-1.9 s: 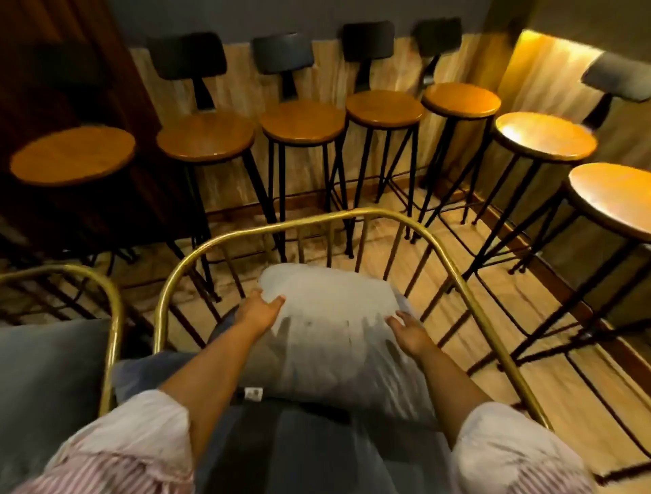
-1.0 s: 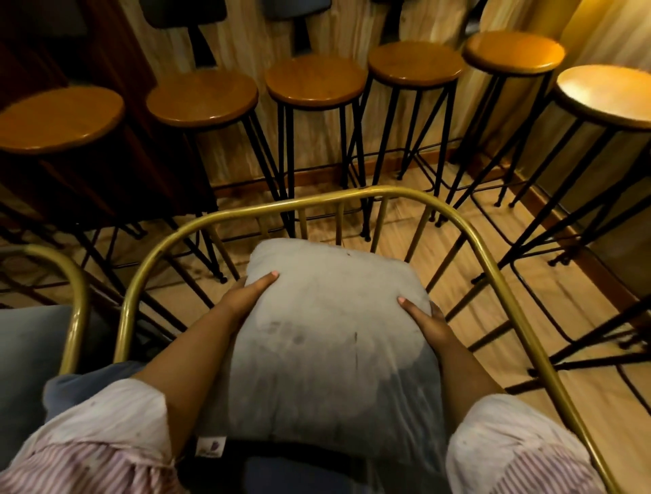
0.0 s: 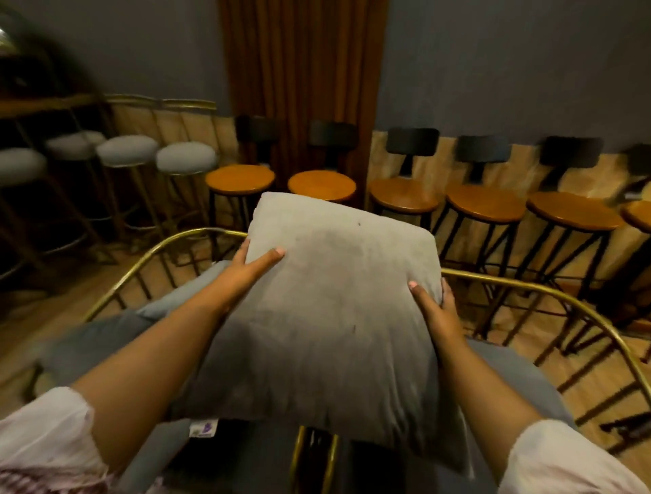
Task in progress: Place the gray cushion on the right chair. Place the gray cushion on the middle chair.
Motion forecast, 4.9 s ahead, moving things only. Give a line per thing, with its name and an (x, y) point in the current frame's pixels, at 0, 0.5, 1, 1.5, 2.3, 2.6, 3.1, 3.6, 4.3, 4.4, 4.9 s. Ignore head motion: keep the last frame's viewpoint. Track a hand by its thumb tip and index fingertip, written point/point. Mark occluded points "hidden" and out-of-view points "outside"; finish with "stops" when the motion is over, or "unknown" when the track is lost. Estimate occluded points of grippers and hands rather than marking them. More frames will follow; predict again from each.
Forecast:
light gray cushion: (334, 321) (216, 280) (202, 291) (219, 282) stops
dark blue-gray cushion: (354, 328) (354, 328) (354, 328) (354, 328) (354, 328) (406, 452) (414, 454) (480, 456) (512, 460) (512, 459) (519, 466)
left hand: (282, 247)/(254, 235) (166, 224)/(155, 221) (181, 261)/(170, 248) (197, 248)/(193, 246) (386, 371)/(353, 345) (384, 377)/(352, 350) (384, 391)/(345, 370) (437, 392)/(398, 368) (448, 418)/(404, 396) (444, 415)/(403, 393) (444, 425)/(401, 403)
right hand: (410, 280)/(436, 274) (269, 243)/(303, 242) (226, 264)/(256, 253) (254, 272)/(261, 272) (461, 411)/(466, 407) (457, 411)/(465, 408) (476, 420)/(476, 435) (543, 428)/(540, 435) (558, 446)/(572, 441) (559, 446)/(575, 441) (560, 449)/(582, 446)

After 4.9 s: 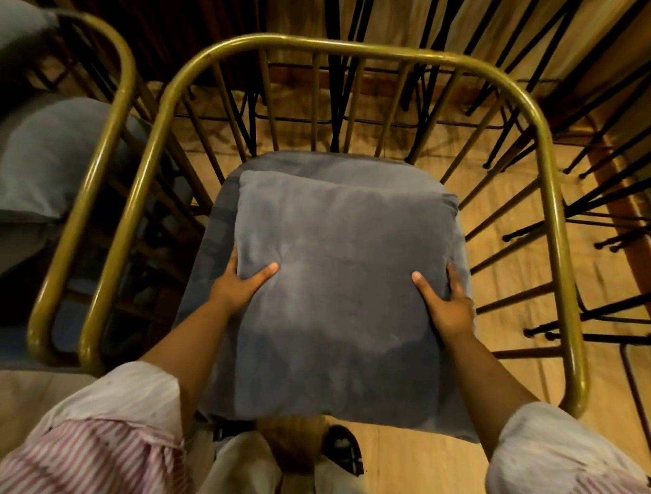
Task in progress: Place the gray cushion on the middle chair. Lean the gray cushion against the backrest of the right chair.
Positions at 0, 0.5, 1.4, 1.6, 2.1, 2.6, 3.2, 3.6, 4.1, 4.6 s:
light gray cushion: (20, 31) (20, 31) (20, 31) (20, 31) outside outside outside (132, 52) outside (376, 59)
dark blue-gray cushion: (344, 300) (352, 252) stops
left hand: (279, 264)/(239, 244) (267, 284)/(237, 276) outside outside outside outside unknown
right hand: (416, 270)/(453, 262) (354, 265)/(378, 245) outside outside outside outside outside outside outside (429, 90)/(488, 75)

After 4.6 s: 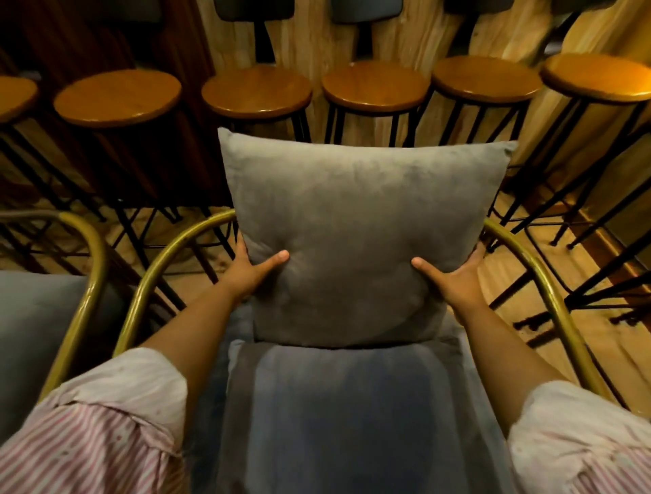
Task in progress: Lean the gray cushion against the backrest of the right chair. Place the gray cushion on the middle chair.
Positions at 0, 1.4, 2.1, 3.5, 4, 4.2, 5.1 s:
light gray cushion: (356, 242) (313, 252) stops
gray velvet cushion: (36, 326) (36, 326) (77, 375) (117, 357) (362, 411) (381, 417) (392, 360)
left hand: (288, 249)/(246, 223) outside outside unknown
right hand: (415, 258)/(471, 232) outside outside/(56, 315) unknown

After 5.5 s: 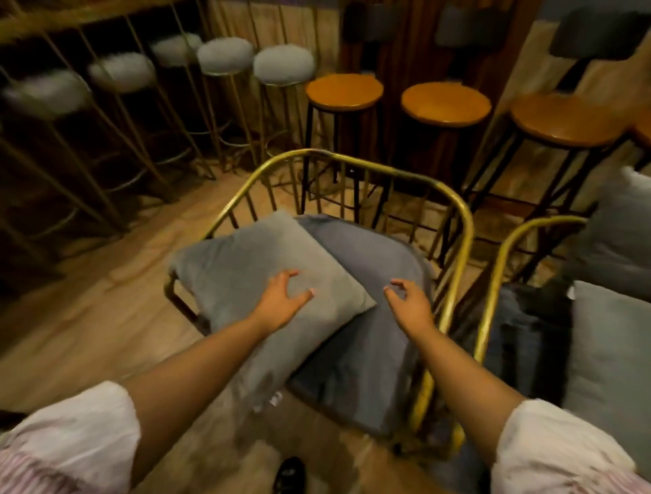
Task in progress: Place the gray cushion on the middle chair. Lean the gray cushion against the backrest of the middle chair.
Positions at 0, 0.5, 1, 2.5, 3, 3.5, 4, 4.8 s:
gray velvet cushion: (613, 367) (613, 367) (613, 367) (613, 367) (613, 367) (613, 367) (575, 435) (569, 317)
flat greenish-gray cushion: (270, 300) (265, 296) (269, 298) (314, 315) (320, 294) stops
left hand: (310, 292)/(295, 275) (228, 227)/(220, 214) (248, 236)/(236, 227) (281, 273)/(262, 268) (426, 288)/(423, 291) outside/(629, 358) (648, 366)/(590, 332) outside/(567, 240)
right hand: (383, 292)/(388, 287) (319, 290)/(339, 306) (316, 296)/(346, 311) (362, 297)/(385, 305) (487, 305)/(493, 306) outside outside outside

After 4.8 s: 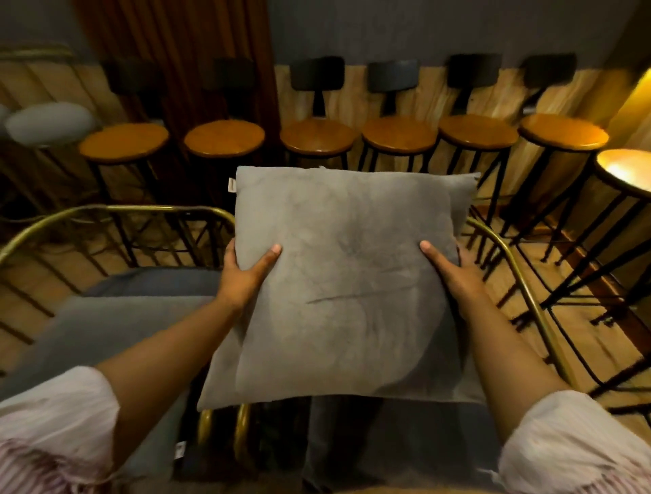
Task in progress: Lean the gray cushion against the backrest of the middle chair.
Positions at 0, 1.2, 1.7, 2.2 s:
gray velvet cushion: (346, 285) (87, 187) (141, 226) (148, 239)
left hand: (275, 248)/(241, 236) (21, 182)/outside (90, 226)/(68, 227) (99, 239)/(80, 246)
right hand: (421, 243)/(441, 232) (129, 206)/(189, 176) (165, 248)/(207, 220) (171, 260)/(210, 239)

